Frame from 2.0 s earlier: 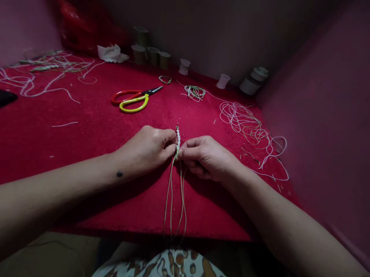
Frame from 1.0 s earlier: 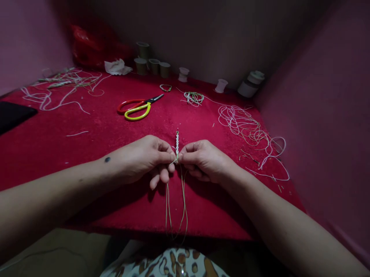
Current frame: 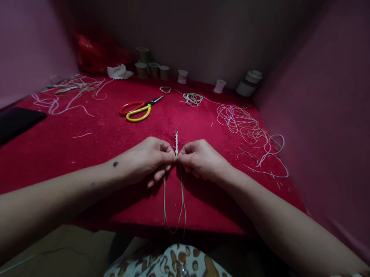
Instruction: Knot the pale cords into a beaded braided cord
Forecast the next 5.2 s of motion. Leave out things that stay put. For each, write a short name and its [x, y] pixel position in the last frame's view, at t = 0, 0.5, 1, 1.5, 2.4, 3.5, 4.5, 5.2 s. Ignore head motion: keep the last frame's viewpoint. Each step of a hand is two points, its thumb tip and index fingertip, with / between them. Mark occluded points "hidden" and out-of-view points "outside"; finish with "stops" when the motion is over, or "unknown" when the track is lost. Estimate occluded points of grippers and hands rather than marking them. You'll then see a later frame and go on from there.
left hand: [178, 158]/[172, 164] [179, 159]/[172, 166] [180, 159]/[178, 164] [177, 160]/[174, 166] [177, 159]/[174, 164] [174, 160]/[173, 165] [188, 242]/[186, 255] [176, 160]/[173, 167]
right hand: [180, 161]/[183, 165] [184, 159]/[185, 165] [170, 261]/[167, 263] [177, 168]/[173, 166] [181, 160]/[179, 157] [174, 163]/[182, 161] [173, 163]/[179, 162] [173, 160]/[181, 162]

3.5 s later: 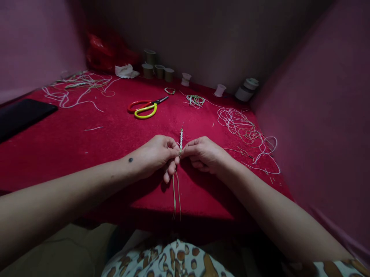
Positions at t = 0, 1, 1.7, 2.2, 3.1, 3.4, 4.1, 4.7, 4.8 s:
left hand: [180, 154]/[180, 157] [194, 223]/[193, 234] [182, 154]/[180, 159] [183, 155]/[178, 161] [182, 154]/[183, 160] [182, 153]/[182, 158] [181, 155]/[180, 159] [179, 154]/[178, 161] [178, 155]/[177, 159]
right hand: [180, 157]/[188, 155] [179, 156]/[185, 156] [180, 154]/[187, 155] [179, 154]/[188, 156] [184, 169]/[184, 174] outside [182, 157]/[181, 159] [177, 155]/[185, 155] [176, 155]/[185, 156]

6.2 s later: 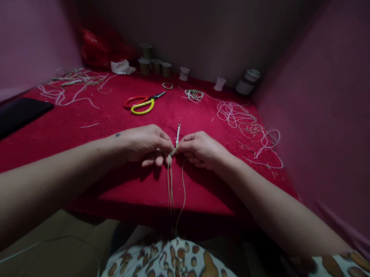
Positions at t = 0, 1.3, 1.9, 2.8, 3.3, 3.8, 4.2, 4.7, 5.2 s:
left hand: [174, 152]/[172, 158] [179, 189]/[175, 198] [177, 150]/[173, 154] [177, 151]/[177, 152] [176, 150]/[173, 154] [179, 151]/[174, 152] [178, 150]/[173, 154] [174, 152]/[173, 158] [178, 162]/[176, 171]
right hand: [174, 151]/[185, 149] [177, 152]/[186, 150] [176, 153]/[186, 152] [170, 212]/[173, 218] [175, 158]/[171, 158] [216, 139]/[208, 140] [174, 149]/[179, 156] [176, 152]/[182, 153] [179, 153]/[183, 153]

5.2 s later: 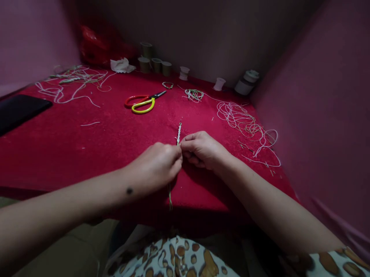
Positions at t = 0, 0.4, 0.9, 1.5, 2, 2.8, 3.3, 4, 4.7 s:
left hand: [180, 160]/[178, 169] [182, 178]/[185, 178] [177, 145]/[177, 152] [182, 148]/[177, 151] [182, 150]/[180, 156] [180, 149]/[178, 153] [178, 150]/[176, 154] [175, 151]/[175, 155] [174, 152]/[174, 162]
right hand: [180, 152]/[184, 152] [178, 151]/[183, 152] [180, 150]/[186, 152] [179, 150]/[187, 153] [185, 164]/[184, 169] [180, 151]/[175, 153] [178, 153]/[183, 152] [178, 152]/[185, 153] [179, 152]/[186, 151]

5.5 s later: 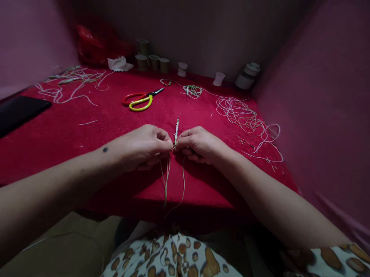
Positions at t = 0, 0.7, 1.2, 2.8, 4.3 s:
left hand: [175, 152]/[172, 153] [180, 230]/[181, 243] [179, 149]/[177, 152] [175, 148]/[174, 145] [172, 147]/[170, 152]

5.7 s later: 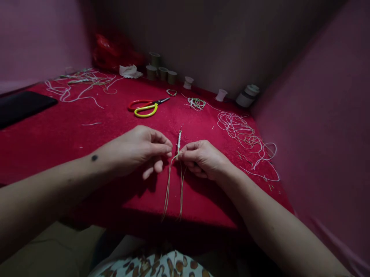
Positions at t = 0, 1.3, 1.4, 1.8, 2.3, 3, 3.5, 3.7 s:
left hand: [174, 152]/[175, 159] [176, 155]/[176, 161] [177, 154]/[177, 161] [179, 158]/[179, 163] stops

